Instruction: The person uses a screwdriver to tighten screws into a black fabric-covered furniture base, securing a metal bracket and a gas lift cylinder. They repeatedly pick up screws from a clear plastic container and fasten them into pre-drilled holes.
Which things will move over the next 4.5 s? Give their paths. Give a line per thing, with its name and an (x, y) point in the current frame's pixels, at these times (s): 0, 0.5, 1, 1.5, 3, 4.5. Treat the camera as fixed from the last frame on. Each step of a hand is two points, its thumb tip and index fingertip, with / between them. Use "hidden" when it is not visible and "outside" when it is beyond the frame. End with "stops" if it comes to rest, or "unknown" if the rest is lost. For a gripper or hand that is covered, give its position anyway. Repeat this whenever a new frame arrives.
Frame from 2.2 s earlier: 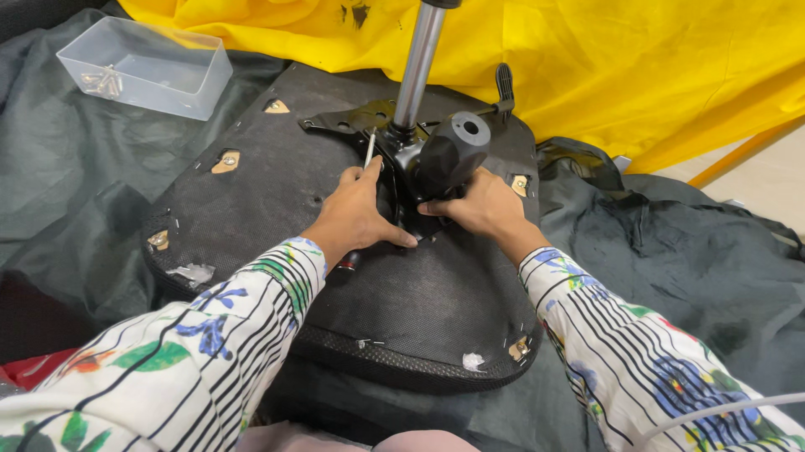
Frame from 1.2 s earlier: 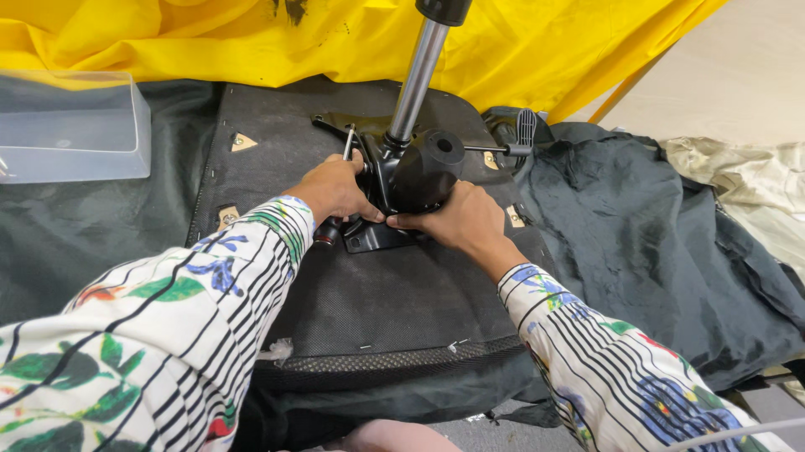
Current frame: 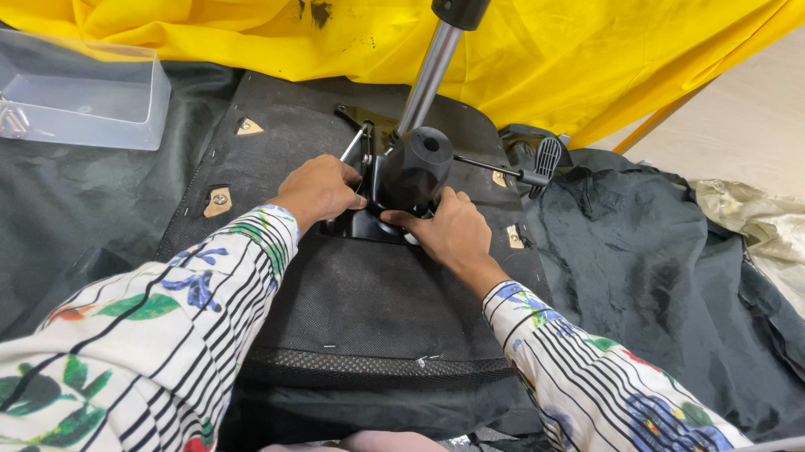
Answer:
red and black screwdriver: (332, 172) (330, 171) (304, 184) (305, 183) (308, 184) (302, 190)
left hand: (364, 203)/(356, 180) (364, 200)/(360, 182) (343, 200)/(341, 198) (342, 201)/(339, 197) (345, 202)/(342, 198) (324, 193)/(319, 177)
right hand: (383, 219)/(435, 202) (399, 221)/(440, 220) (449, 216)/(451, 207) (464, 213)/(455, 208) (448, 216)/(452, 211) (338, 217)/(337, 206)

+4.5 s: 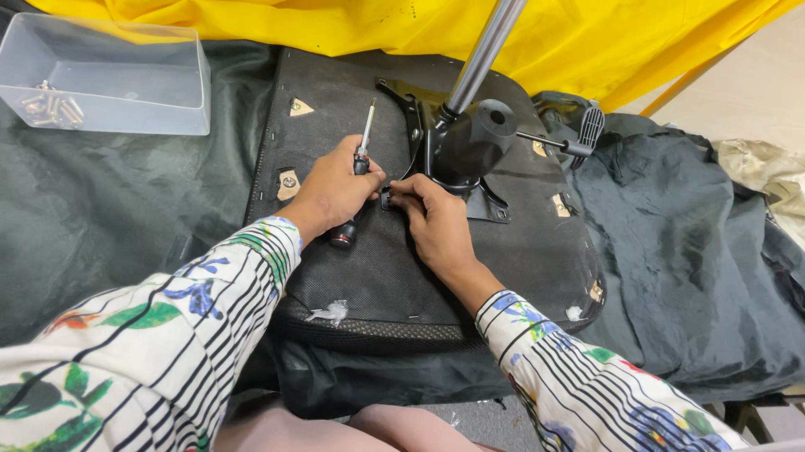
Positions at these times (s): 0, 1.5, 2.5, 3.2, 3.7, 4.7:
right hand: (399, 197)/(397, 186) (384, 203)/(393, 197) (380, 207)/(390, 179) (381, 207)/(398, 187) stops

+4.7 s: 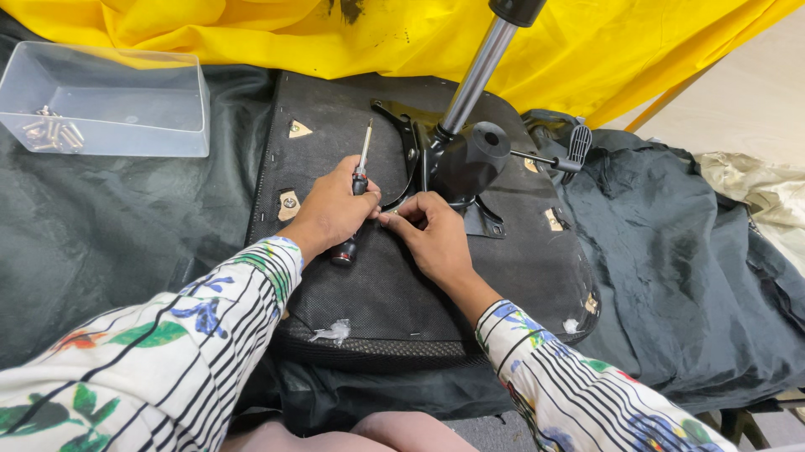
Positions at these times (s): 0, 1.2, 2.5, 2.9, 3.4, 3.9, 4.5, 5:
red and black screwdriver: (358, 188) (357, 190) (357, 189) (377, 188) (491, 145) (474, 156) (447, 158) (447, 165)
left hand: (374, 192)/(372, 172) (373, 193)/(369, 175) (372, 194)/(363, 169) (370, 139)/(379, 159) (398, 224)/(385, 202) (401, 225)/(389, 215) (397, 228)/(389, 217) (398, 231)/(390, 218)
right hand: (387, 220)/(400, 219) (387, 220)/(381, 210) (381, 219)/(401, 210) (363, 239)/(367, 198) (506, 94)/(520, 109) (490, 104)/(503, 122) (457, 122)/(482, 78) (440, 138)/(476, 109)

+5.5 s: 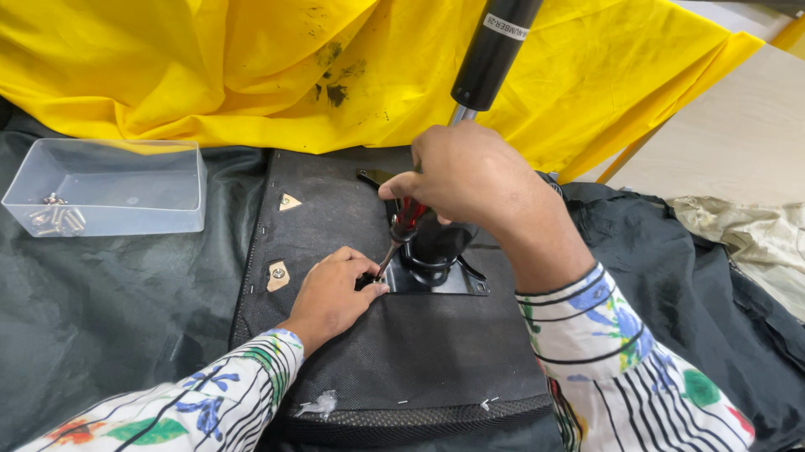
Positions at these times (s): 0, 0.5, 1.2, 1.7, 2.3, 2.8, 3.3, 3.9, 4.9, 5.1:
right hand: (394, 199)/(432, 189) (408, 190)/(432, 180) (397, 188)/(453, 198) (394, 200)/(418, 187) (410, 204)/(423, 178) (408, 216)/(399, 184) (403, 220)/(390, 176) (427, 225)/(409, 185) (400, 214)/(428, 184) (413, 220)/(409, 189)

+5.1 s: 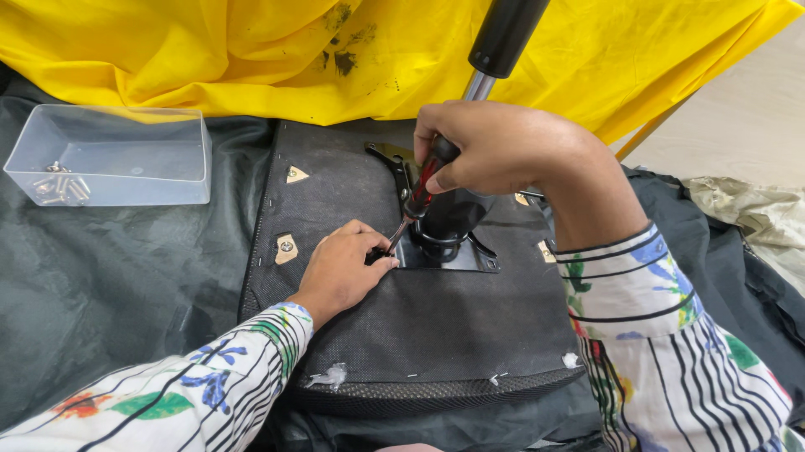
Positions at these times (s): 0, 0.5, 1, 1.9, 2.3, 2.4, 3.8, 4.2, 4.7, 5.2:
right hand: (427, 192)/(423, 160) (421, 180)/(433, 136) (417, 157)/(458, 146) (455, 154)/(454, 145) (452, 160)/(447, 134) (459, 156)/(449, 132) (431, 142)/(456, 131) (438, 135)/(476, 153) (428, 137)/(468, 154) (437, 141)/(471, 157)

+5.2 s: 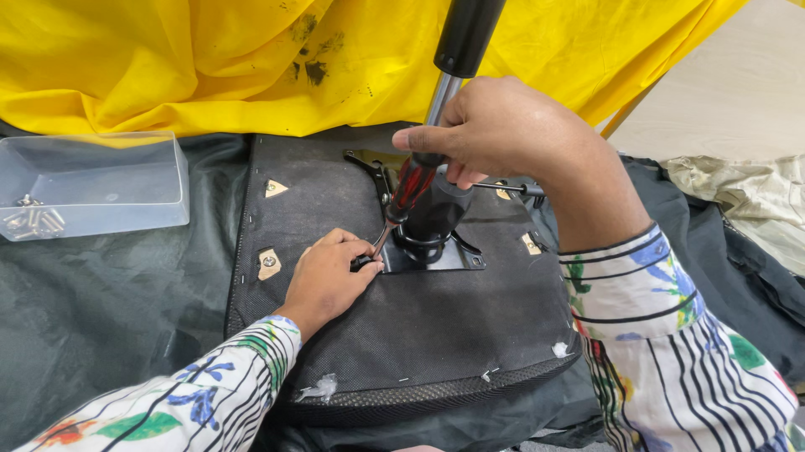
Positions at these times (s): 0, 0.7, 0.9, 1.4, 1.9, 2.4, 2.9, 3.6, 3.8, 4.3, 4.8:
right hand: (415, 148)/(450, 160) (425, 158)/(431, 137) (434, 152)/(440, 147) (426, 166)/(430, 152) (424, 165)/(428, 151) (419, 167)/(420, 155) (434, 158)/(434, 154) (440, 147)/(461, 158) (426, 142)/(458, 157) (400, 138)/(443, 155) (395, 145)/(444, 166)

